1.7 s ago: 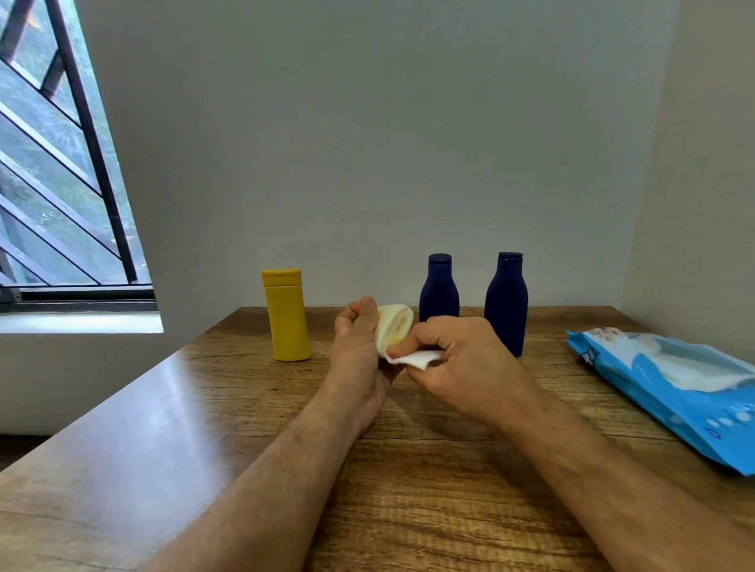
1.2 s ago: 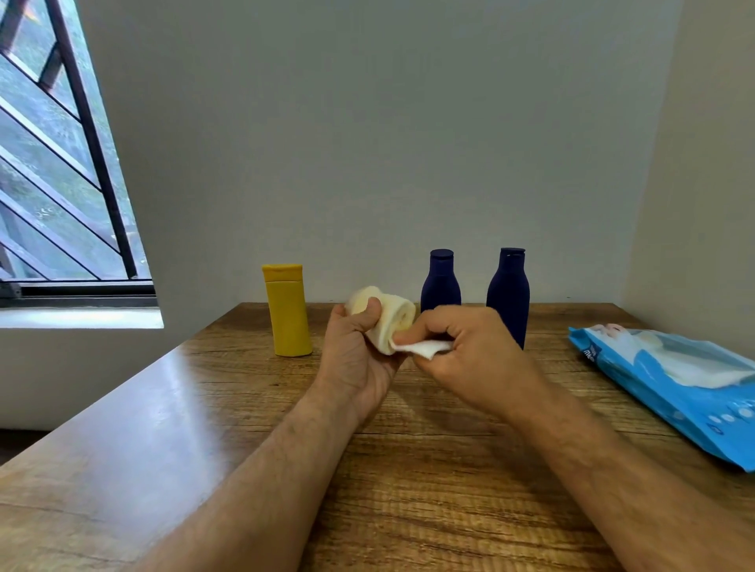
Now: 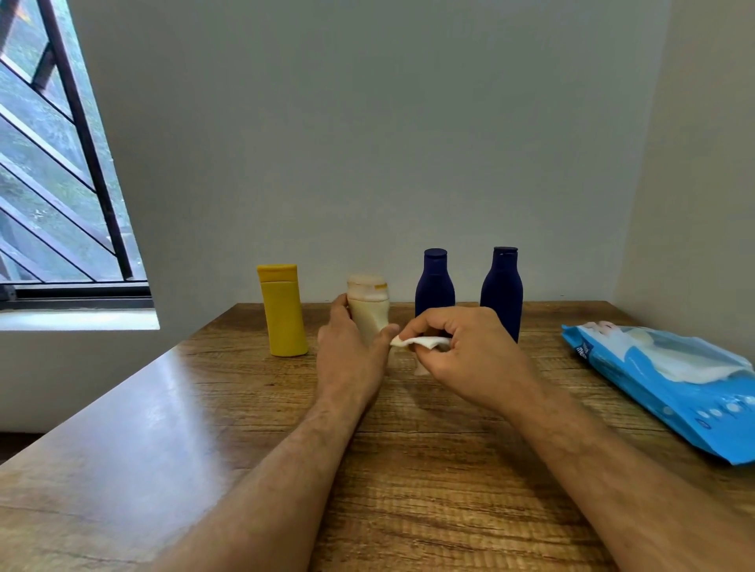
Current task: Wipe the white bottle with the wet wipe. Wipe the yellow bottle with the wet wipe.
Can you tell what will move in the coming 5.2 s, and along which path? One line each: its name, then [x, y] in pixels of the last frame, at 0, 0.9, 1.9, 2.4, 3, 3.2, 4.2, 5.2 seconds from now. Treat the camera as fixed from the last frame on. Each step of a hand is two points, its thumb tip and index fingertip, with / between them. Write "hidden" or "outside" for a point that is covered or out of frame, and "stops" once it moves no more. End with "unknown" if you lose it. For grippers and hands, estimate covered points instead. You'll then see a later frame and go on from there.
yellow bottle: [283, 310] [283, 310] [283, 310] [283, 310] [302, 272] [369, 285] [412, 315] [420, 319]
wet wipe: [422, 342] [418, 343] [424, 344] [424, 345] [432, 335] [450, 303] [438, 325] [421, 340]
left hand: [397, 325]/[346, 291] [384, 336]/[340, 320] [336, 314]/[286, 301] [325, 313]/[246, 313] [334, 274]/[301, 283] [408, 301]/[365, 288] [382, 298]/[417, 302] [395, 303]/[431, 314]
right hand: [410, 345]/[396, 337] [409, 344]/[396, 339] [413, 345]/[400, 336] [412, 344]/[401, 336] [423, 335]/[410, 325] [445, 302]/[435, 286] [420, 324]/[417, 316] [411, 339]/[395, 320]

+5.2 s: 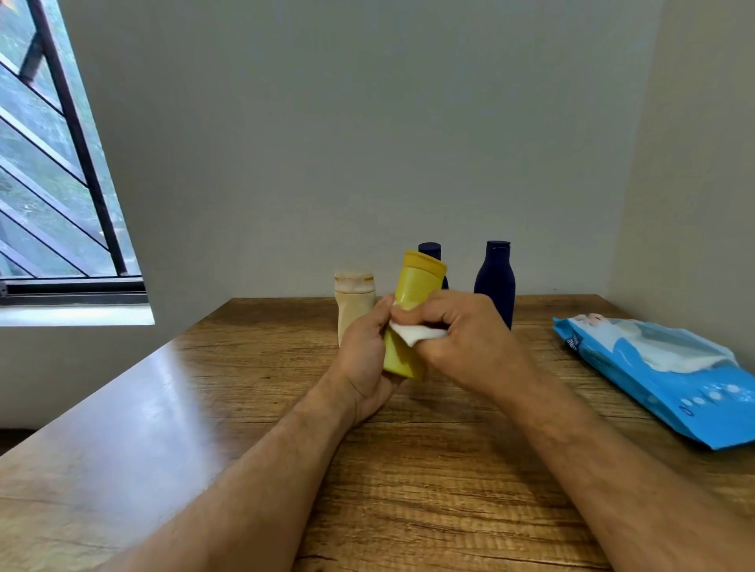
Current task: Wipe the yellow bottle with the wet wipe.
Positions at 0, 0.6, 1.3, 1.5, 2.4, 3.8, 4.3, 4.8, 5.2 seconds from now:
yellow bottle: [413, 311] [415, 311] [400, 298] [412, 297] [411, 325] [390, 311] [384, 309] [399, 309] [391, 314]
wet wipe: [414, 333] [435, 308] [421, 327] [417, 339] [439, 295] [428, 297] [452, 273] [449, 279] [428, 310]
left hand: [389, 296]/[424, 307] [390, 293]/[419, 301] [381, 277]/[409, 286] [391, 280]/[417, 294] [386, 279]/[442, 308] [357, 268]/[395, 296] [409, 302]/[388, 282] [402, 336]/[396, 310] [396, 341]/[392, 315]
right hand: [405, 332]/[388, 312] [427, 307]/[413, 288] [409, 330]/[394, 315] [400, 340]/[389, 330] [428, 296]/[417, 280] [418, 297]/[405, 286] [448, 264]/[439, 257] [442, 269]/[429, 265] [412, 310]/[399, 294]

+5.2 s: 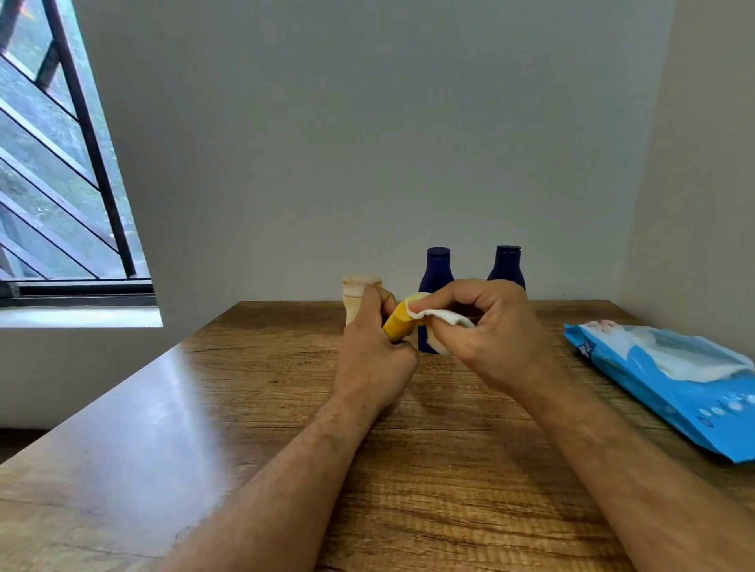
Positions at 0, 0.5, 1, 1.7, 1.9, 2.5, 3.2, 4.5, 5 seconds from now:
yellow bottle: [401, 320] [404, 320] [408, 315] [380, 304] [391, 308] [405, 316] [448, 305] [403, 318] [404, 319]
wet wipe: [439, 316] [444, 309] [454, 294] [421, 330] [427, 324] [434, 329] [467, 277] [442, 316] [449, 311]
left hand: [406, 346]/[402, 320] [406, 348]/[403, 318] [414, 340]/[407, 315] [375, 271]/[379, 278] [403, 284]/[386, 276] [393, 272]/[421, 292] [458, 329]/[440, 299] [409, 343]/[406, 311] [412, 342]/[410, 311]
right hand: [422, 316]/[410, 299] [430, 306]/[418, 294] [439, 287]/[428, 280] [406, 327]/[396, 317] [415, 314]/[403, 314] [420, 327]/[408, 325] [456, 270]/[446, 267] [422, 310]/[411, 305] [423, 306]/[416, 303]

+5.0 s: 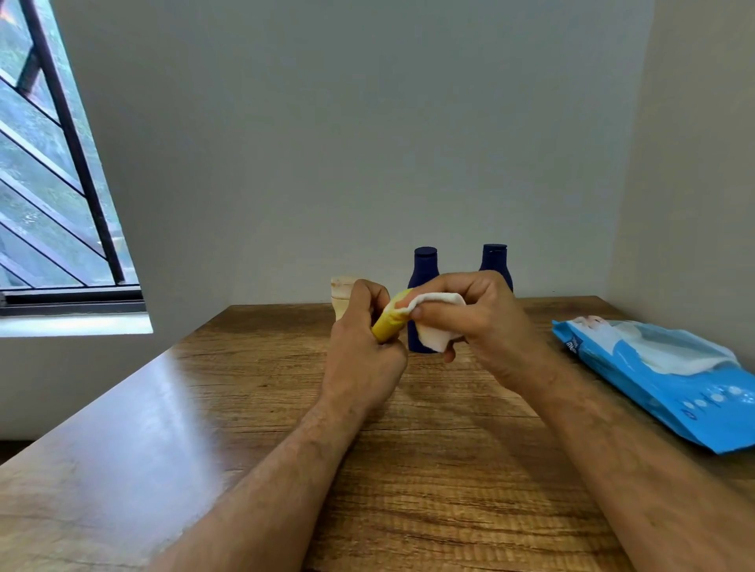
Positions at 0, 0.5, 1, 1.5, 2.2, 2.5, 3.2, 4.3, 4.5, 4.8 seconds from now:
yellow bottle: [390, 320] [400, 316] [399, 319] [393, 312] [407, 309] [417, 304] [407, 313] [399, 309] [393, 308] [400, 318]
wet wipe: [433, 311] [447, 283] [443, 298] [444, 292] [443, 288] [459, 273] [456, 269] [439, 293] [427, 331] [441, 286]
left hand: [399, 342]/[395, 312] [398, 345]/[397, 314] [396, 348]/[397, 316] [405, 337]/[400, 309] [404, 298]/[396, 273] [404, 333]/[417, 276] [428, 309]/[410, 297] [402, 287]/[402, 273] [378, 284]/[400, 274] [385, 294]/[411, 295]
right hand: [407, 306]/[400, 304] [433, 274]/[427, 275] [423, 292]/[418, 296] [424, 283]/[416, 284] [425, 283]/[418, 287] [443, 261]/[435, 261] [445, 263]/[439, 248] [431, 281]/[420, 276] [410, 330]/[399, 329] [432, 278]/[420, 272]

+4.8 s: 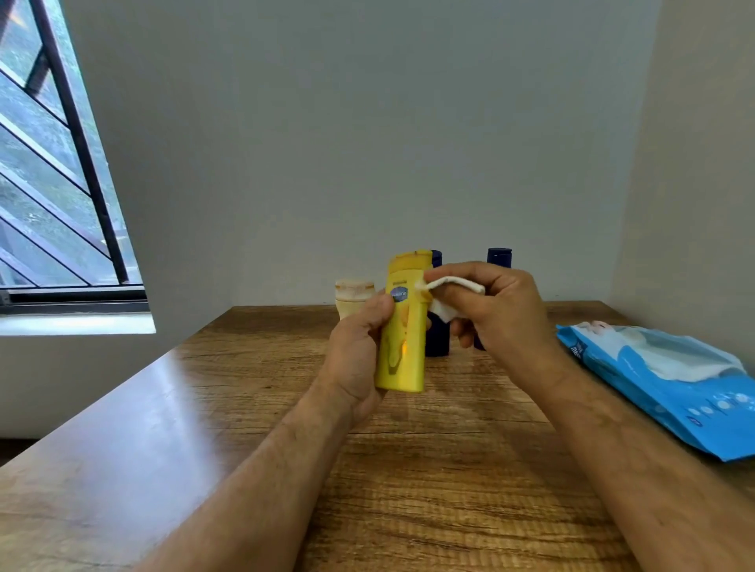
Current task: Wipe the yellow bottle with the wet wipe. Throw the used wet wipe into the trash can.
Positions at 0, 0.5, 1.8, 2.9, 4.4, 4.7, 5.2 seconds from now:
yellow bottle: [405, 321] [396, 319] [288, 307] stops
wet wipe: [447, 290] [419, 322] [419, 341] [421, 346] [407, 354] [402, 354] [250, 359]
left hand: [390, 297]/[416, 299] [375, 281]/[420, 294] [312, 308]/[268, 294] [319, 334]/[273, 315] [308, 330]/[247, 315] [306, 332]/[249, 318] [98, 352]/[48, 300]
right hand: [437, 281]/[426, 275] [409, 318]/[396, 312] [408, 340]/[398, 333] [410, 345]/[397, 338] [400, 357]/[385, 343] [399, 357]/[393, 342] [258, 355]/[261, 353]

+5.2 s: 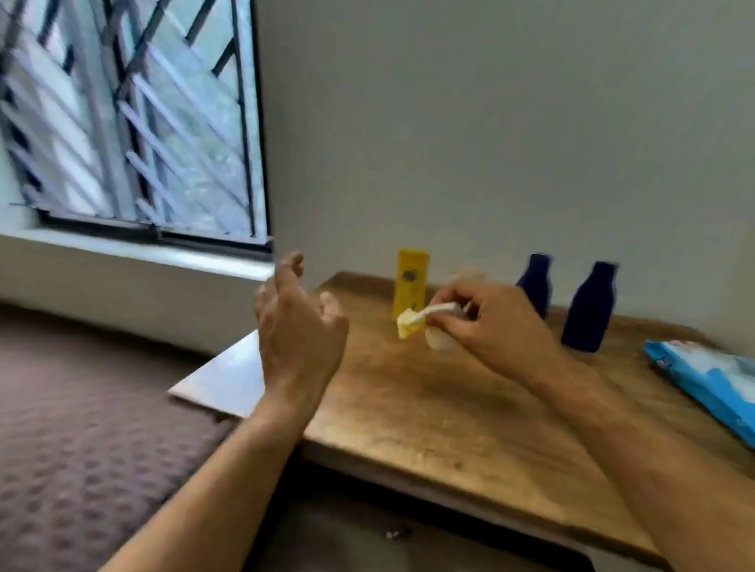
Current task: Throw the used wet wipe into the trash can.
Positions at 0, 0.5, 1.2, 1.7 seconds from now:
wet wipe: [425, 316] outside outside outside
left hand: [320, 292]/[291, 253] outside outside outside
right hand: [425, 315]/[427, 313] outside unknown

